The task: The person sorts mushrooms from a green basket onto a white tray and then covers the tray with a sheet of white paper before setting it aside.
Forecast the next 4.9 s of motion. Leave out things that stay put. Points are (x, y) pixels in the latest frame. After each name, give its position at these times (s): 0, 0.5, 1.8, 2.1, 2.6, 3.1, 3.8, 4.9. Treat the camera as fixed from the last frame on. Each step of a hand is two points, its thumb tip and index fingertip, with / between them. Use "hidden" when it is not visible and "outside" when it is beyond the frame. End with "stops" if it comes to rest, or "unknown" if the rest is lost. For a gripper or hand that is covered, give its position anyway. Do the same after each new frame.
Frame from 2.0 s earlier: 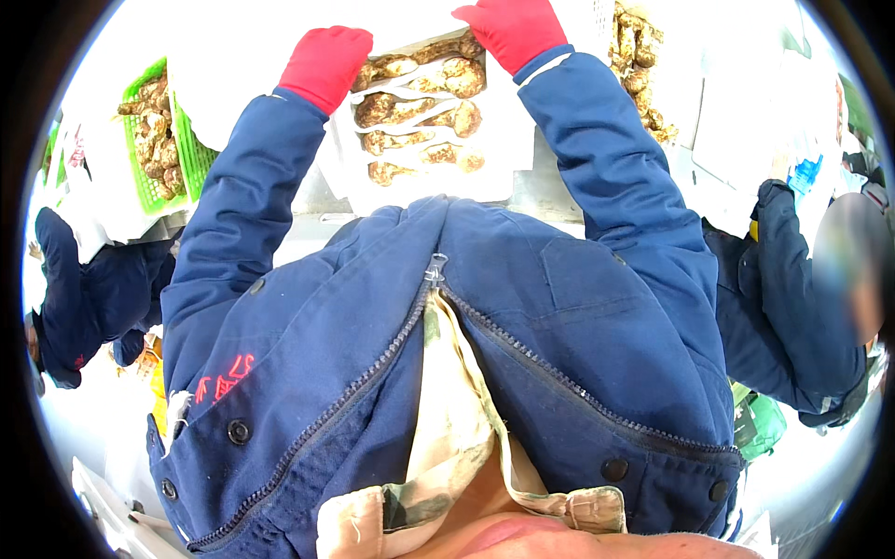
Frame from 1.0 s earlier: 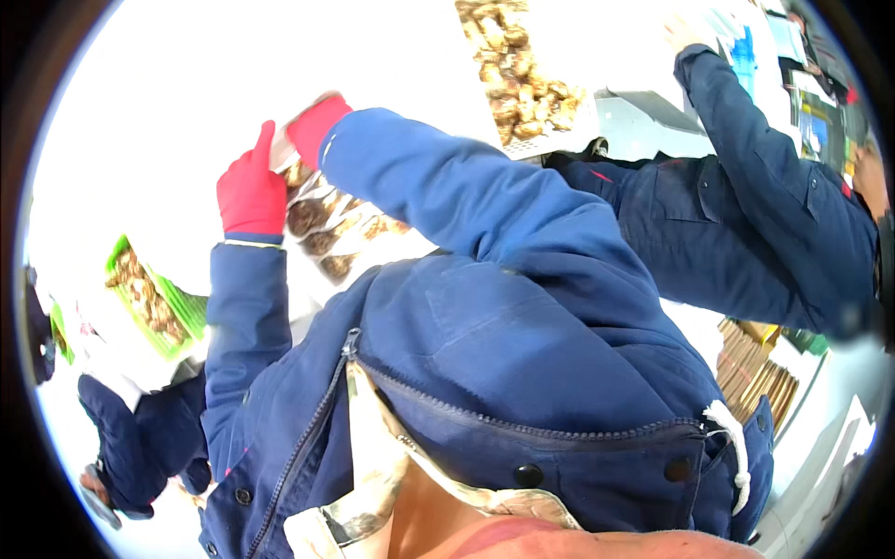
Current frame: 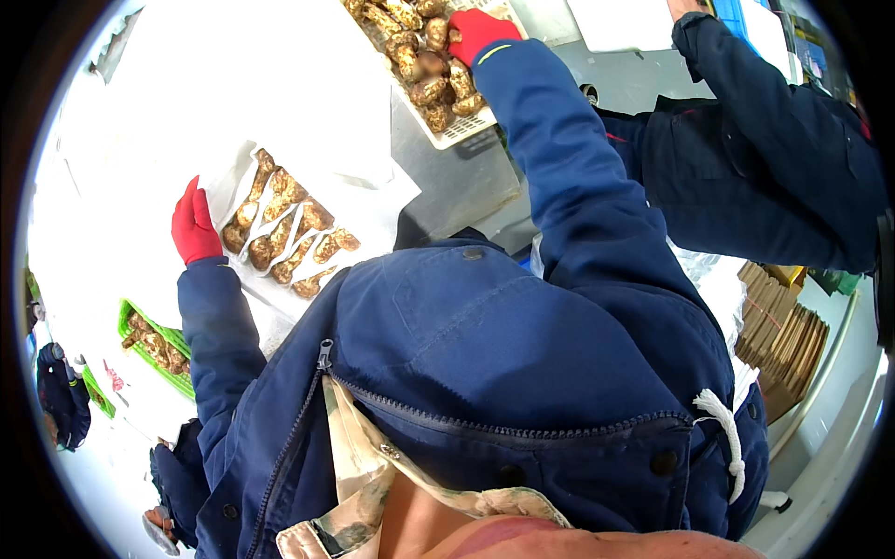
brown matsutake mushroom: (457, 38) (321, 190) (225, 195) stops
pleated white paper liner: (232, 179) (233, 188) (205, 197) (213, 192) (221, 186) (211, 200) (226, 188) (207, 259)
left hand: (200, 192)/(197, 178) (203, 192)/(200, 180) (219, 201)/(200, 184) (213, 211)/(200, 204) (211, 209)/(206, 209) (209, 205)/(203, 209) (251, 203)/(230, 188) (200, 297)/(183, 294)
right hand: (451, 38)/(462, 18) (356, 188)/(332, 156) (246, 180)/(237, 173) (252, 137)/(232, 124) (254, 138)/(242, 132) (255, 187)/(233, 178) (264, 177)/(252, 169) (244, 256)/(223, 242)

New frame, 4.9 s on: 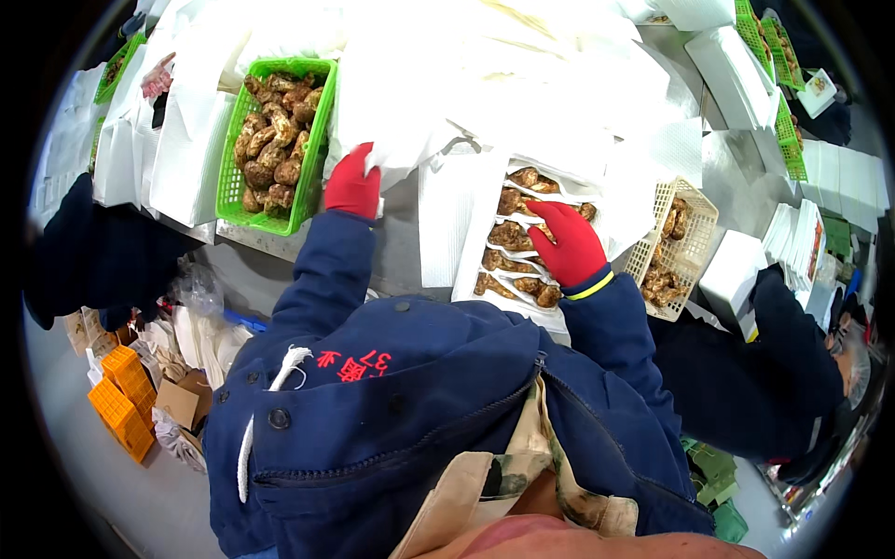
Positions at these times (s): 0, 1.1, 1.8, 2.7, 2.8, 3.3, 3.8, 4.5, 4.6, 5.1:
large white paper sheet: (420, 105) (489, 94) (520, 112) (378, 61) (384, 65) (396, 42) outside (538, 150) (536, 161) (599, 175)
left hand: (380, 171)/(368, 146) (389, 181)/(428, 151) (367, 9)/(398, 1) outside outside outside outside (347, 19)/(352, 23) (370, 46)/(371, 37) (537, 97)/(514, 87)
right hand: (533, 232)/(531, 206) (630, 87)/(610, 72) (661, 166)/(653, 174) (483, 163)/(491, 159) (430, 212)/(449, 204) (363, 80)/(381, 2) outside (687, 256)/(703, 240) (659, 292)/(665, 277) (705, 286)/(707, 274)

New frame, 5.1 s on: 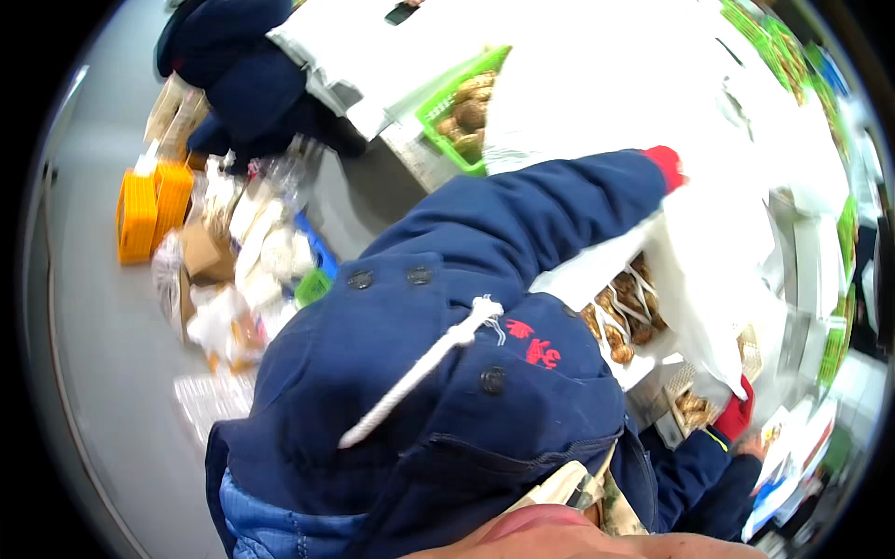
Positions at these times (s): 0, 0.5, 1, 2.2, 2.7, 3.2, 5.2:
large white paper sheet: (706, 266) (658, 264) (632, 243) stops
stack of cream-white paper sheets: (252, 210) (252, 210) (252, 210) (252, 210) (251, 208) (233, 231) outside
left hand: (695, 184)/(681, 171) (606, 218)/(597, 192) (300, 237)/(309, 239) (267, 228)/(271, 232) (256, 215)/(261, 214) (228, 246)/(234, 241) outside
right hand: (741, 398)/(747, 388) (728, 342)/(729, 332) (742, 327)/(752, 310) (266, 179)/(271, 178) (284, 159)/(287, 160) (216, 186)/(218, 174) unknown

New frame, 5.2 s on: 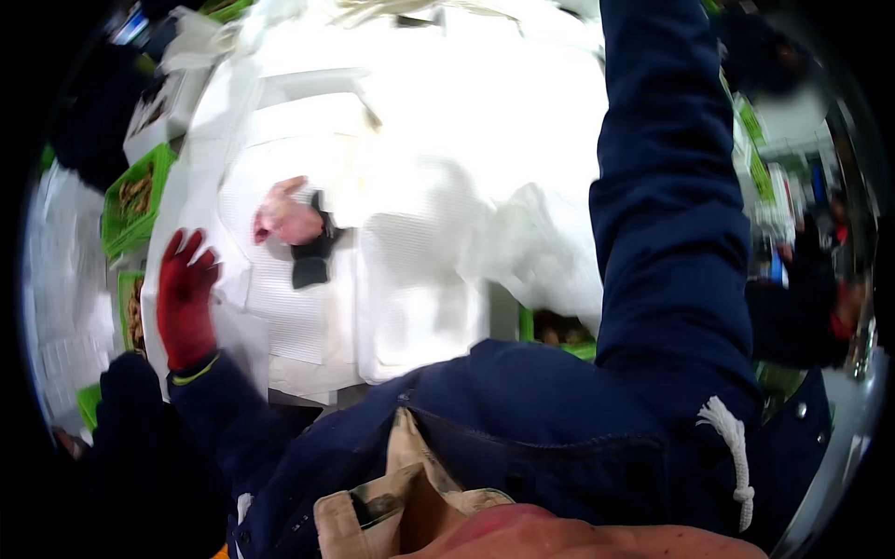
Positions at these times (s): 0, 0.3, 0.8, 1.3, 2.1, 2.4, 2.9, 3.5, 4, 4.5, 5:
large white paper sheet: hidden (667, 258) (667, 258) (651, 245) (705, 237) (711, 233) (681, 228) (668, 247) (672, 251) (642, 246) (660, 245)
left hand: (172, 273)/(179, 243) (271, 366)/(258, 316) (648, 258)/(630, 234) (617, 213)/(608, 210) (716, 218)/(709, 207) (731, 196)/(727, 170) (657, 199)/(645, 179) (618, 260)/(593, 254) (685, 298)/(675, 283) (605, 279)/(586, 281) (627, 273)/(608, 270)
right hand: outside (821, 225)/(807, 206) (716, 301)/(712, 288) (686, 248)/(693, 234) (707, 234)/(695, 213) (735, 195)/(726, 182) (725, 209)/(710, 196) (710, 226)/(703, 218) (686, 275)/(673, 273) (676, 230)/(672, 228) (698, 226)/(695, 219)

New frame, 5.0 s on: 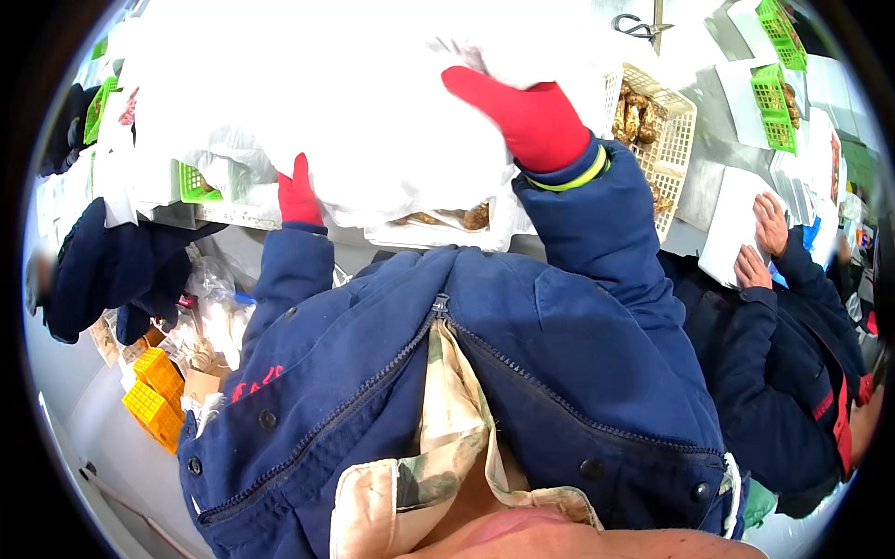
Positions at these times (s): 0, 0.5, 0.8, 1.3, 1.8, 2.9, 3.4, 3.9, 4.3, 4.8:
large white paper sheet: (392, 133) (445, 110) (470, 106) (463, 142) (442, 156) (420, 185) (385, 138) (326, 166) (391, 143) (401, 174)
left hand: (297, 161)/(291, 149) (472, 155)/(449, 108) (495, 178)/(483, 110) (435, 133)/(411, 111) (366, 138)/(367, 129) (381, 143)/(377, 125) (303, 91)/(295, 64) (291, 40)/outside (379, 81)/(402, 63) (420, 106)/(432, 83)
right hand: (448, 104)/(428, 82) (466, 144)/(468, 124) (492, 122)/(526, 82) (497, 102)/(550, 68) (534, 104)/(558, 98) (435, 135)/(454, 91) outside (360, 34)/outside (436, 91)/(456, 63) (411, 192)/(429, 143)

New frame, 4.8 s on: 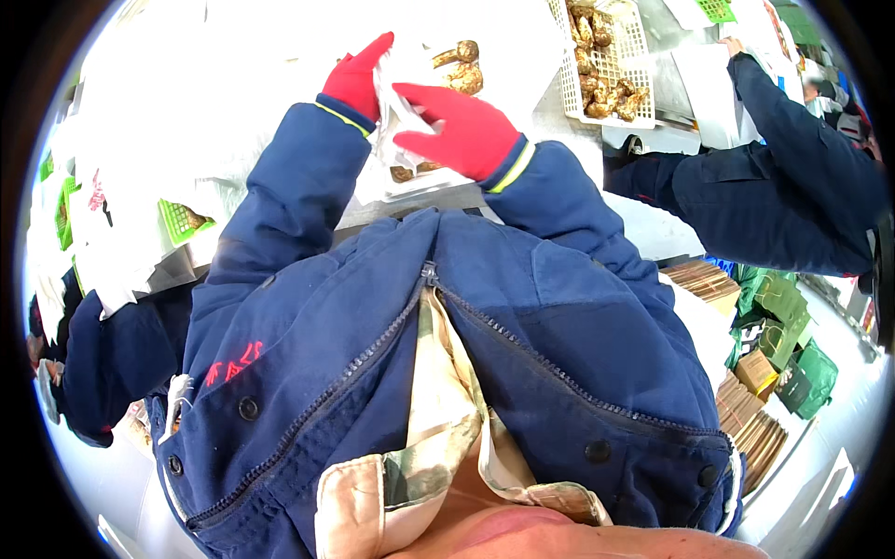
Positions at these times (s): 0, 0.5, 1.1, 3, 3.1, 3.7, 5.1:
large white paper sheet: (400, 112) (412, 121) (416, 111) (425, 135) (425, 141) (430, 130) (430, 130)
crumpled white wrapping sheet: (217, 182) (217, 182) (217, 182) (217, 182) (217, 182) (217, 182) (214, 95)
left hand: (397, 53)/(400, 34) (395, 48)/(399, 44) (402, 28)/(400, 14) (411, 103)/(393, 57) (411, 105)/(393, 60) (364, 118)/(359, 86) (210, 53)/(203, 35)
right hand: (416, 125)/(419, 76) (406, 151)/(403, 134) (422, 156)/(447, 136) (385, 80)/(385, 46) (385, 82)/(385, 47) (377, 76)/(372, 46) (222, 68)/(218, 49)

